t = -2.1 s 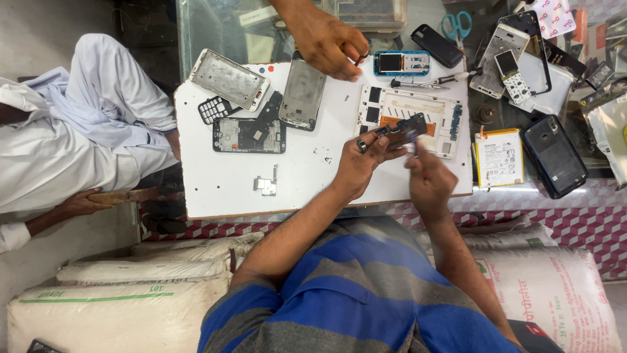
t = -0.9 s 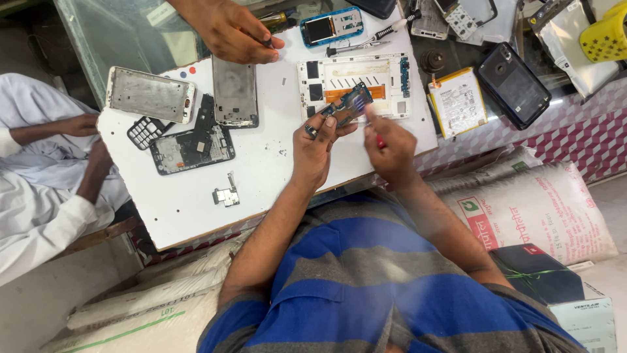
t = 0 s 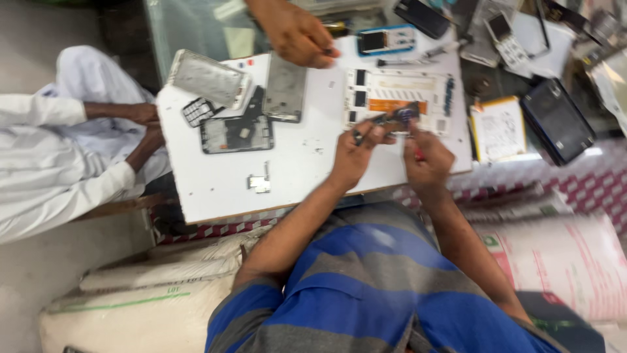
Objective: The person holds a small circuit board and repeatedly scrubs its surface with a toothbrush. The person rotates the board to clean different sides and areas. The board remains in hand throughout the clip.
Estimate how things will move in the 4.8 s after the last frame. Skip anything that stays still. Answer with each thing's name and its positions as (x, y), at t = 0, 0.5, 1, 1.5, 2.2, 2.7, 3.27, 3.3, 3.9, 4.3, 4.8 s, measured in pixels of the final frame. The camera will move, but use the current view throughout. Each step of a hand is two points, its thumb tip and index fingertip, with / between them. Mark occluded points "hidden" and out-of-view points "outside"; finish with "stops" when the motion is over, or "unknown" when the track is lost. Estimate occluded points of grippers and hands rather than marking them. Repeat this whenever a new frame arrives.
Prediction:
toothbrush with purple head and pink handle tip: (412, 136) (398, 146) (405, 144) (408, 142) (400, 145) (396, 149) (395, 149) (396, 149) (409, 140) (400, 149) (407, 142)
left hand: (381, 128)/(391, 121) (377, 127)/(392, 120) (370, 124)/(385, 111) (370, 125)/(385, 112) (367, 125)/(381, 108) (369, 126)/(384, 112) (369, 128)/(388, 116) stops
right hand: (408, 139)/(412, 120) (396, 150)/(396, 133) (400, 145)/(400, 132) (404, 145)/(406, 130) (397, 148)/(397, 133) (394, 153)/(392, 137) (396, 151)/(395, 136) (395, 153)/(393, 138) (406, 143)/(409, 127) (396, 150)/(396, 137) (403, 146)/(405, 130)

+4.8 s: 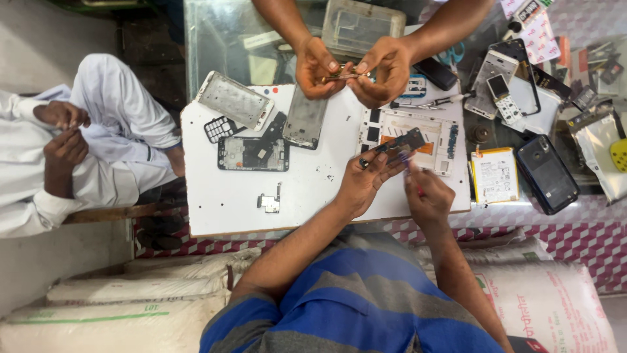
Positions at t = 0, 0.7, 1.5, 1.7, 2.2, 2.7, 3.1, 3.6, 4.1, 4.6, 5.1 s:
small blue-green circuit board: (396, 147) (393, 141) (396, 144) (394, 143) (394, 147) (397, 149) (404, 160) (401, 154) (405, 159) (424, 171) (420, 162)
toothbrush with purple head and pink handle tip: (412, 172) (413, 164) (408, 172) (410, 171) (416, 170) (424, 166) (416, 176) (423, 172) (446, 165) (457, 166) (460, 166)
left hand: (382, 155)/(399, 145) (379, 150)/(394, 137) (382, 152)/(396, 140) (381, 152)/(396, 143) (382, 154)/(392, 143) (385, 157)/(394, 147) (400, 170)/(403, 155) (392, 162)/(402, 148) (399, 165)/(409, 150) (405, 185)/(425, 166) (388, 163)/(410, 151)
right hand: (408, 175)/(411, 160) (405, 168)/(406, 157) (406, 172)/(406, 164) (410, 171)/(414, 156) (415, 171)/(418, 156) (416, 167)/(419, 159) (415, 173)/(420, 158) (413, 174)/(418, 163) (442, 169)/(445, 153) (443, 164)/(446, 159) (441, 157)/(447, 157)

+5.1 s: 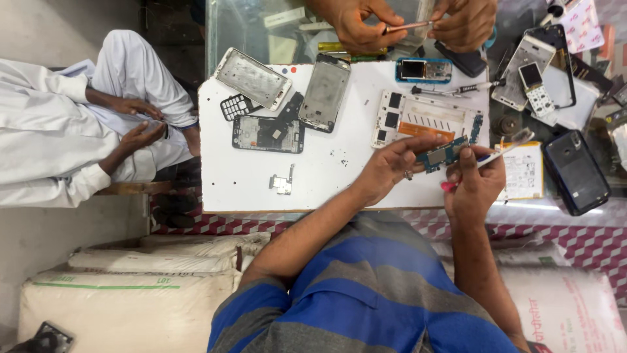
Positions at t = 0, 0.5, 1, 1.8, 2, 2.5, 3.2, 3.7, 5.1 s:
small blue-green circuit board: (443, 154) (427, 150) (418, 142) (415, 140) (415, 138) (415, 143) (420, 148) stops
toothbrush with purple head and pink handle tip: (487, 160) (481, 168) (437, 162) (456, 154) (443, 156) (453, 156) (429, 166) (425, 170) (447, 166)
left hand: (408, 153)/(433, 142) (412, 153)/(427, 138) (401, 147)/(417, 133) (399, 142)/(414, 133) (396, 143)/(410, 133) (399, 144)/(411, 133) (405, 150)/(418, 138) (402, 149)/(420, 135) (401, 148)/(411, 138)
right hand: (466, 149)/(473, 150) (470, 162)/(470, 154) (433, 162)/(433, 151) (445, 157)/(448, 153) (441, 162)/(443, 151) (447, 162)/(453, 146) (429, 166)/(431, 155) (426, 169)/(426, 160) (437, 171)/(449, 154)

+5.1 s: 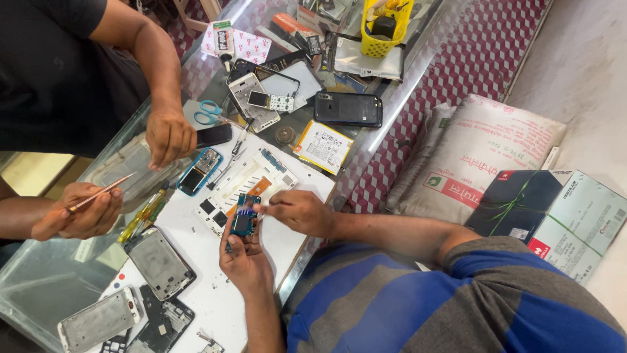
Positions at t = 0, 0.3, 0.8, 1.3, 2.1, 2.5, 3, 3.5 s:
toothbrush with purple head and pink handle tip: (267, 210) (269, 206) (273, 206) (267, 208) (263, 207) (265, 191) (267, 191) (265, 204)
right hand: (271, 216)/(255, 207) (272, 216)/(259, 207) (274, 213)/(265, 206) (277, 213)/(262, 206) (264, 206)/(253, 201) (267, 198)/(256, 192) (273, 193)/(260, 185) (267, 204)/(254, 201)

